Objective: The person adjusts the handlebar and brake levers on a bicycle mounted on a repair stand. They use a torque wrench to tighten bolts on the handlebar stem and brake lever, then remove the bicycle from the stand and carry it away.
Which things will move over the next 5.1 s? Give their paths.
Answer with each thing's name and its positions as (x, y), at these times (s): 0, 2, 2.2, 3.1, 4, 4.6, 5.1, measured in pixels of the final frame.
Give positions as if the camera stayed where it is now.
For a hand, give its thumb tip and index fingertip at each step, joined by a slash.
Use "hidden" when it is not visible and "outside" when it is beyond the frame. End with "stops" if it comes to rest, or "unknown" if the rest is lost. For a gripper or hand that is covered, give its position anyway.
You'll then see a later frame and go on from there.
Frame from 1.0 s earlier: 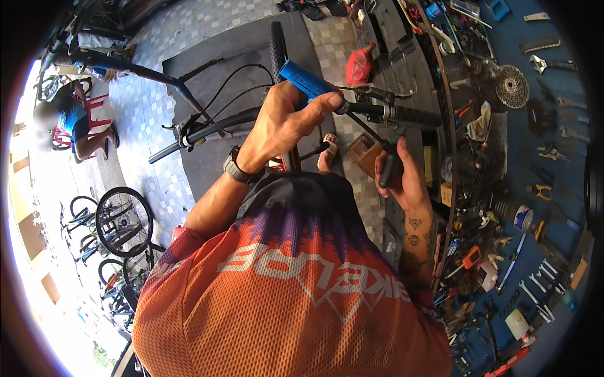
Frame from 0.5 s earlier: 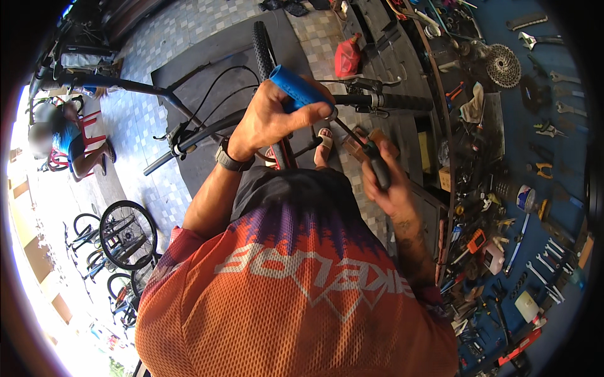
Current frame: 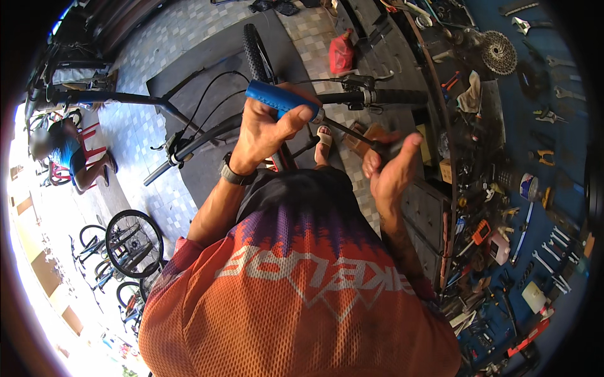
blue T-handle torque wrench: (281, 100) (306, 151) (297, 151) (266, 146) (289, 141) (225, 166) (238, 158)
black and red mountain bicycle: (274, 127) (274, 127) (254, 122) (247, 125) (253, 131) (236, 132) (264, 125)
left hand: (310, 107)/(312, 108) (265, 162)/(259, 129) (242, 162)/(227, 121) (236, 155)/(228, 110) (255, 152)/(248, 106) (234, 179)/(234, 153) (233, 146)/(249, 154)
right hand: (423, 144)/(384, 141) (309, 160)/(305, 142) (299, 162)/(296, 138) (267, 155)/(255, 139) (280, 126)/(293, 146) (265, 176)/(260, 156) (274, 137)/(276, 131)

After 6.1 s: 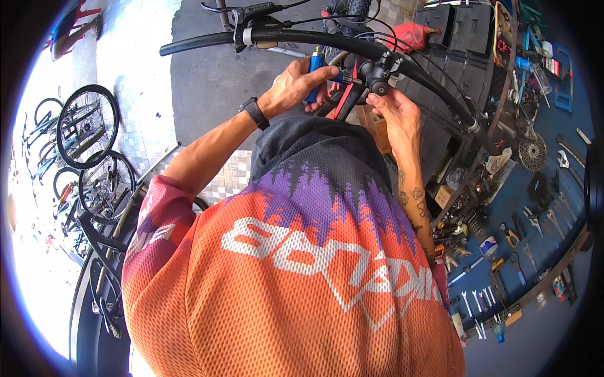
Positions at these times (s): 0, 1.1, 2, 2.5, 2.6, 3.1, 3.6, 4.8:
blue T-handle torque wrench: (317, 75) (322, 72) (304, 71) (296, 69) (293, 69) (296, 66) (301, 61) (308, 58)
black and red mountain bicycle: (377, 79) (377, 77) (356, 70) (348, 69) (345, 67) (344, 69) (354, 69) (360, 68)
left hand: (338, 69)/(325, 82) (318, 85)/(325, 69) (309, 47)/(308, 66) (301, 68)/(302, 77) (298, 63)/(299, 72) (307, 52)/(301, 57) (308, 49)/(299, 41) (313, 71)/(312, 55)
right hand: (371, 94)/(374, 87) (370, 95)/(373, 87) (354, 92)/(360, 85) (345, 90)/(352, 86) (342, 90)/(351, 86) (343, 91)/(351, 85) (350, 92)/(358, 88) (356, 88)/(363, 86)

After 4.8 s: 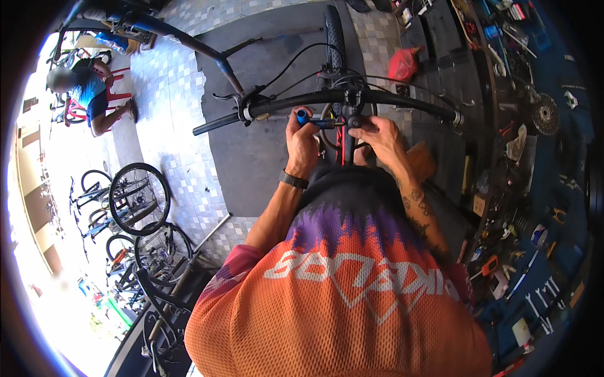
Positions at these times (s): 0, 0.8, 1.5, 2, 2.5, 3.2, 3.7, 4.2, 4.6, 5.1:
blue T-handle torque wrench: (308, 120) (466, 156) (483, 159) (464, 159) (469, 158) (470, 130) (452, 145) (460, 160) (461, 155) (465, 157)
black and red mountain bicycle: (353, 113) (368, 101) stops
small blue wrench end cap: hidden hidden (499, 141) (505, 147) (489, 155) hidden hidden hidden hidden (477, 139)
left hand: (315, 128)/(310, 116) (487, 211)/(504, 196) (489, 149)/(484, 152) (476, 139)/(471, 151) (478, 140)/(473, 152) (471, 113)/(470, 120) (464, 121)/(459, 126) (477, 148)/(465, 142) (476, 136)/(471, 133) (478, 143)/(472, 134)
right hand: (350, 131)/(359, 127) (449, 167)/(453, 147) (500, 148)/(504, 140) (500, 149)/(502, 147) (487, 160)/(493, 150) (454, 170)/(446, 178) (472, 165)/(464, 173) (492, 145)/(480, 148) (494, 145)/(482, 124) (483, 154)/(480, 157)

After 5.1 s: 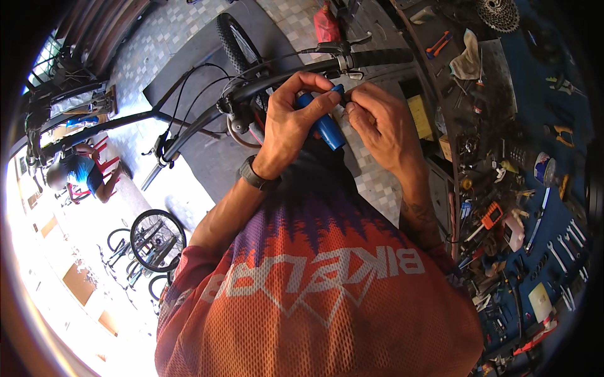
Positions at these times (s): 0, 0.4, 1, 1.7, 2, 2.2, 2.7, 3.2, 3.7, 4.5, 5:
blue T-handle torque wrench: (323, 124) (320, 130) (306, 108) (312, 99) (314, 104) (319, 98) (506, 93) (317, 74) (280, 68) (264, 79) (286, 79)
small blue wrench end cap: (338, 90) (342, 100) (360, 90) (344, 93) (347, 100) hidden hidden hidden hidden hidden hidden
left hand: (335, 95)/(328, 88) (335, 99)/(333, 94) (296, 74)/(311, 90) (304, 79)/(305, 87) (310, 87)/(307, 93) (313, 90)/(304, 86) (259, 67)/(260, 58) (297, 64)/(315, 54) (244, 56)/(284, 39) (239, 80)/(260, 51) (264, 74)/(283, 52)
right hand: (352, 106)/(356, 110) (339, 122)/(344, 103) (351, 100)/(362, 84) (347, 103)/(346, 86) (344, 108)/(348, 95) (336, 109)/(336, 100) (498, 93)/(478, 86) (442, 66)/(449, 71) (437, 61)/(444, 61) (309, 105)/(304, 115) (318, 103)/(319, 105)

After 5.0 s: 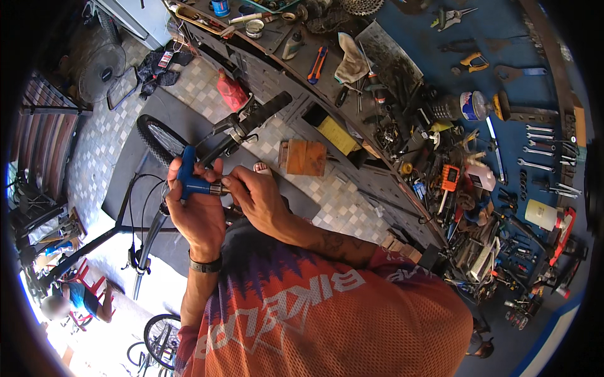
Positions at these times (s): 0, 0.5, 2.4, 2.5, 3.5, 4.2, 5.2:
blue T-handle torque wrench: (191, 179) (203, 182) (158, 201) (157, 203) (154, 211) (152, 217) (152, 234)
black and green T-handle hex key: (374, 84) (375, 79) (277, 169) (277, 170) (224, 183) (236, 196) (443, 19)
left hand: (173, 184)/(180, 158) (181, 176)/(208, 160) (173, 200)/(133, 181) (173, 203)/(131, 185) (151, 206)/(139, 194) (156, 214)/(124, 202) (134, 224)/(130, 216)
right hand: (226, 183)/(230, 183) (369, 83)/(378, 71) (303, 171)/(291, 147) (302, 173)/(288, 149) (248, 182)/(204, 149) (252, 199)/(239, 203) (450, 29)/(449, 16)

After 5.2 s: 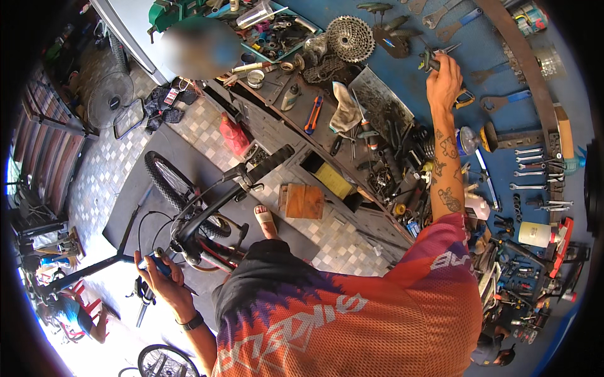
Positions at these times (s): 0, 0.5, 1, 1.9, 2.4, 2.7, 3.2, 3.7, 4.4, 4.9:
blue T-handle torque wrench: (159, 268) (166, 263) (184, 248) (453, 264) (529, 220) hidden hidden hidden hidden hidden
black and red mountain bicycle: (189, 240) (189, 240) (189, 240) (189, 240) (189, 240) (244, 254) (261, 256) (251, 280) (223, 305) (235, 287)
left hand: (143, 258)/(138, 249) (153, 254)/(146, 247) (206, 263)/(159, 235) (165, 325)/(153, 322) (181, 317)/(175, 322) (184, 318)/(173, 318) (189, 325)/(186, 326) (187, 332)/(183, 330) (176, 339)/(174, 338) (182, 339)/(170, 332)
right hand: (436, 69)/(435, 57) (430, 56)/(424, 45) (287, 177)/(278, 144) (451, 258)/(449, 257) (529, 218)/(528, 214) (535, 217)/(532, 218) (533, 213)/(529, 218) (384, 221)/(387, 209) (301, 250)/(289, 234) (315, 225)/(299, 212)

